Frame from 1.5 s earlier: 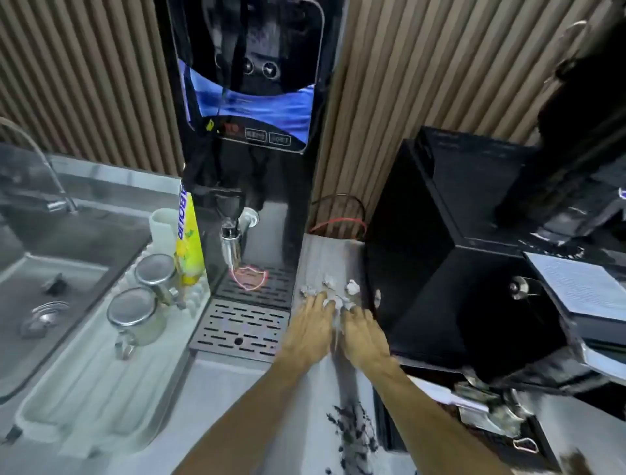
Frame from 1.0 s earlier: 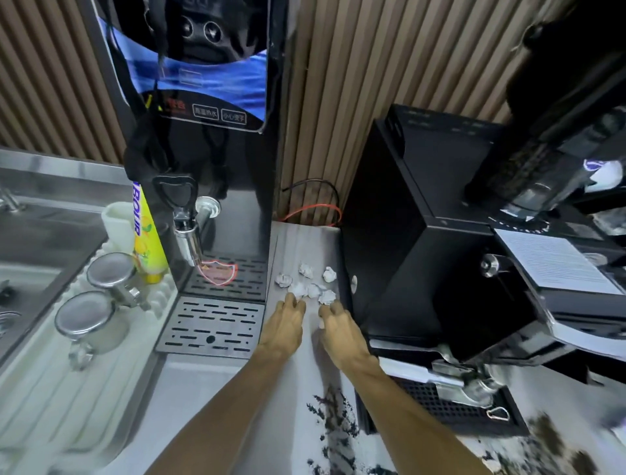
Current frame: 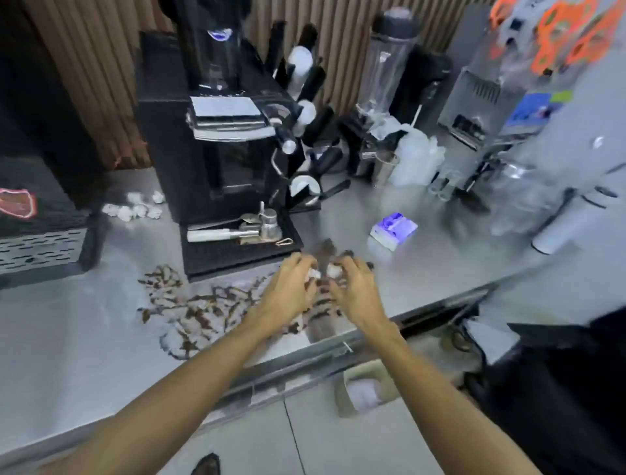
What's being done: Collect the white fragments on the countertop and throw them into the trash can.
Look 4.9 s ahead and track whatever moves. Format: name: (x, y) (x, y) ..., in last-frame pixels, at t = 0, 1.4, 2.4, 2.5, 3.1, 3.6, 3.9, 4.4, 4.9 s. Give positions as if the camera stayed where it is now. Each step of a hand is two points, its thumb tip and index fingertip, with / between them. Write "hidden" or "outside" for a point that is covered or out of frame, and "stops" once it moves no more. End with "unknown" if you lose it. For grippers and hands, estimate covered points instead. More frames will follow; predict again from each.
crumpled white paper ball: (125, 214) (125, 214) (125, 214) (125, 214) (134, 225) (144, 236) (150, 244) (366, 309) (394, 377)
crumpled white paper ball: (155, 213) (155, 213) (155, 213) (155, 213) (150, 218) (167, 235) (181, 248) (395, 306) (412, 375)
left hand: (311, 279)/(315, 266) (433, 313)/(436, 304) (102, 236)/(95, 213) (103, 226)/(92, 199) (117, 217)/(119, 203) (112, 228)/(108, 216) (144, 249)/(139, 233) (371, 314)/(366, 293) (398, 379)/(395, 362)
right hand: (331, 282)/(335, 266) (440, 315)/(450, 302) (123, 243)/(123, 213) (116, 228)/(117, 192) (146, 209)/(146, 200) (139, 226)/(140, 218) (180, 251)/(182, 241) (396, 309)/(401, 302) (414, 378)/(421, 373)

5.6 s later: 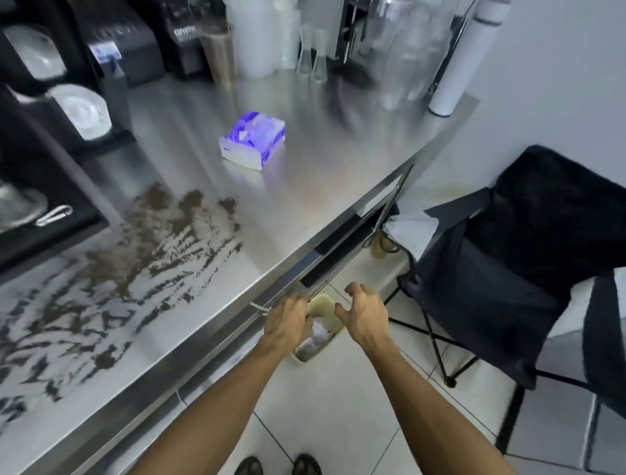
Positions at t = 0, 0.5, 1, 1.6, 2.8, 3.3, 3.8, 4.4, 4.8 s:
crumpled white paper ball: outside outside outside hidden hidden (101, 268) hidden hidden hidden
crumpled white paper ball: outside outside outside outside outside (147, 247) (333, 306) (339, 312) hidden
left hand: (312, 315)/(308, 299) (318, 249)/(315, 228) outside outside outside (94, 280)/(92, 252) (309, 336)/(309, 319) (310, 314)/(310, 300) (338, 249)/(340, 232)
right hand: (338, 304)/(348, 289) (335, 240)/(347, 215) outside outside outside (131, 260)/(120, 236) (324, 312)/(329, 301) (333, 313)/(339, 301) (361, 234)/(369, 215)

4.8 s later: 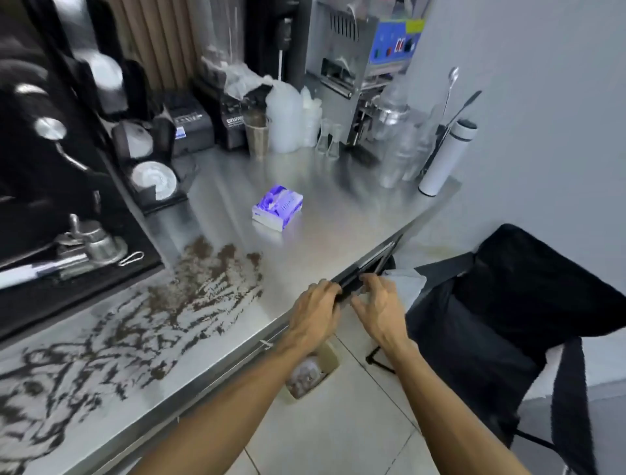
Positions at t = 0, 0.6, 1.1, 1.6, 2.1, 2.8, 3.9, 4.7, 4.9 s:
crumpled white paper ball: outside outside outside hidden hidden outside (318, 358) hidden hidden
left hand: (337, 303)/(339, 290) (80, 310)/(70, 286) outside outside outside outside (297, 373)/(297, 358) (334, 337)/(335, 316) (335, 311)/(335, 291)
right hand: (354, 294)/(362, 279) (119, 295)/(121, 268) outside outside outside outside (315, 364)/(316, 352) (350, 321)/(356, 304) (348, 295)/(355, 274)

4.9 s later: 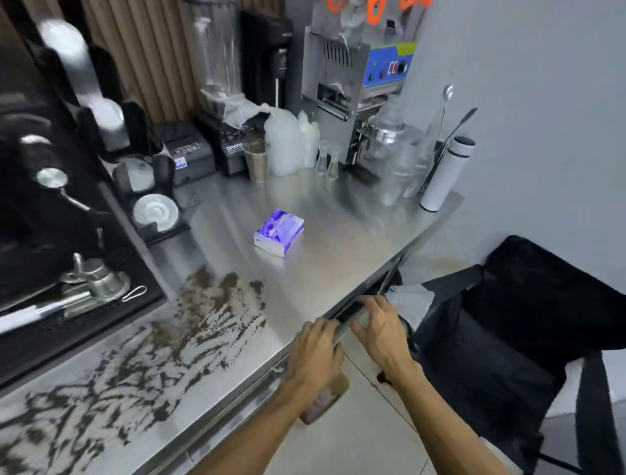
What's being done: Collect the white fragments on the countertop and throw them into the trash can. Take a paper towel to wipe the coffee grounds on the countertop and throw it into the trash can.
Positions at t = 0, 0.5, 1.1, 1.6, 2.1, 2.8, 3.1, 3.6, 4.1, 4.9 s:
purple tissue pack: (280, 232) (280, 232) (278, 238) (284, 241) (294, 239) (292, 228) stops
white paper towel: hidden hidden hidden (271, 213) (284, 215) (270, 172) (265, 208) (220, 291) (189, 303) (190, 251)
left hand: (340, 340)/(340, 319) (264, 286)/(255, 265) (296, 244)/(260, 219) (287, 246)/(268, 226) (291, 247)/(277, 223) (295, 230)/(262, 205) (250, 214)/(243, 213) (179, 300)/(188, 293) (153, 311)/(161, 298) (166, 258)/(168, 255)
right hand: (353, 322)/(360, 300) (297, 268)/(300, 250) (272, 231)/(272, 228) (262, 203)/(262, 205) (284, 204)/(282, 205) (292, 155)/(290, 154) (279, 184)/(280, 184) (259, 264)/(241, 268) (232, 288)/(222, 285) (209, 241)/(207, 238)

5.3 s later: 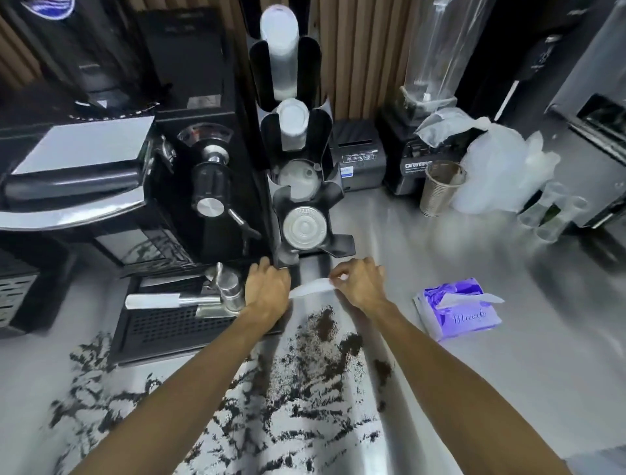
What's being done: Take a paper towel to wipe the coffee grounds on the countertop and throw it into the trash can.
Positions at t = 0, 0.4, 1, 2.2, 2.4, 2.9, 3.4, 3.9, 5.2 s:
white paper towel: (312, 288) (317, 314) (323, 329) (324, 346) (332, 340) (356, 329) (359, 333) (347, 288) (351, 380)
scattered coffee grounds: (249, 406) (245, 406) (241, 405) (221, 420) (215, 413) (215, 413) (215, 413) (215, 413) (199, 417)
left hand: (279, 286)/(281, 281) (289, 301)/(286, 288) (292, 332)/(294, 321) (289, 357)/(295, 349) (290, 350)/(305, 332) (310, 327)/(330, 311) (314, 326)/(337, 312) (305, 287)/(321, 280) (323, 363)/(339, 359)
right hand: (332, 277)/(330, 275) (338, 300)/(337, 297) (350, 322)/(349, 315) (358, 338)/(348, 332) (368, 331)/(357, 323) (397, 331)/(387, 323) (401, 357)/(390, 340) (382, 296)/(371, 288) (388, 425)/(376, 402)

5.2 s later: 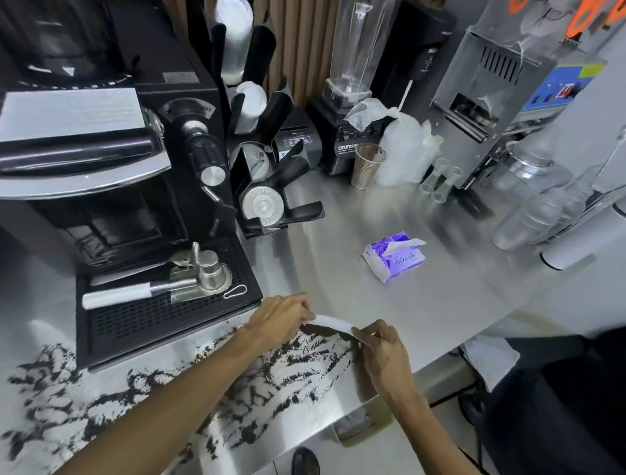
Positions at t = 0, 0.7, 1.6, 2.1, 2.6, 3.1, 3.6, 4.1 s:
white paper towel: (331, 323) (318, 348) (318, 339) (310, 370) (314, 369) (307, 364) stops
scattered coffee grounds: (201, 392) (168, 395) (166, 401) (154, 403) stops
left hand: (306, 315)/(317, 310) (302, 347)/(299, 349) (299, 341)/(315, 324) (300, 366)/(300, 357) (307, 365)/(305, 349) (307, 368)/(306, 359) (306, 368)/(306, 352) (304, 366)/(308, 350)
right hand: (364, 349)/(353, 334) (337, 371)/(334, 365) (343, 352)/(328, 335) (317, 382)/(317, 359) (305, 373)/(317, 356) (311, 371)/(315, 348) (306, 368)/(313, 350) (306, 365)/(308, 359)

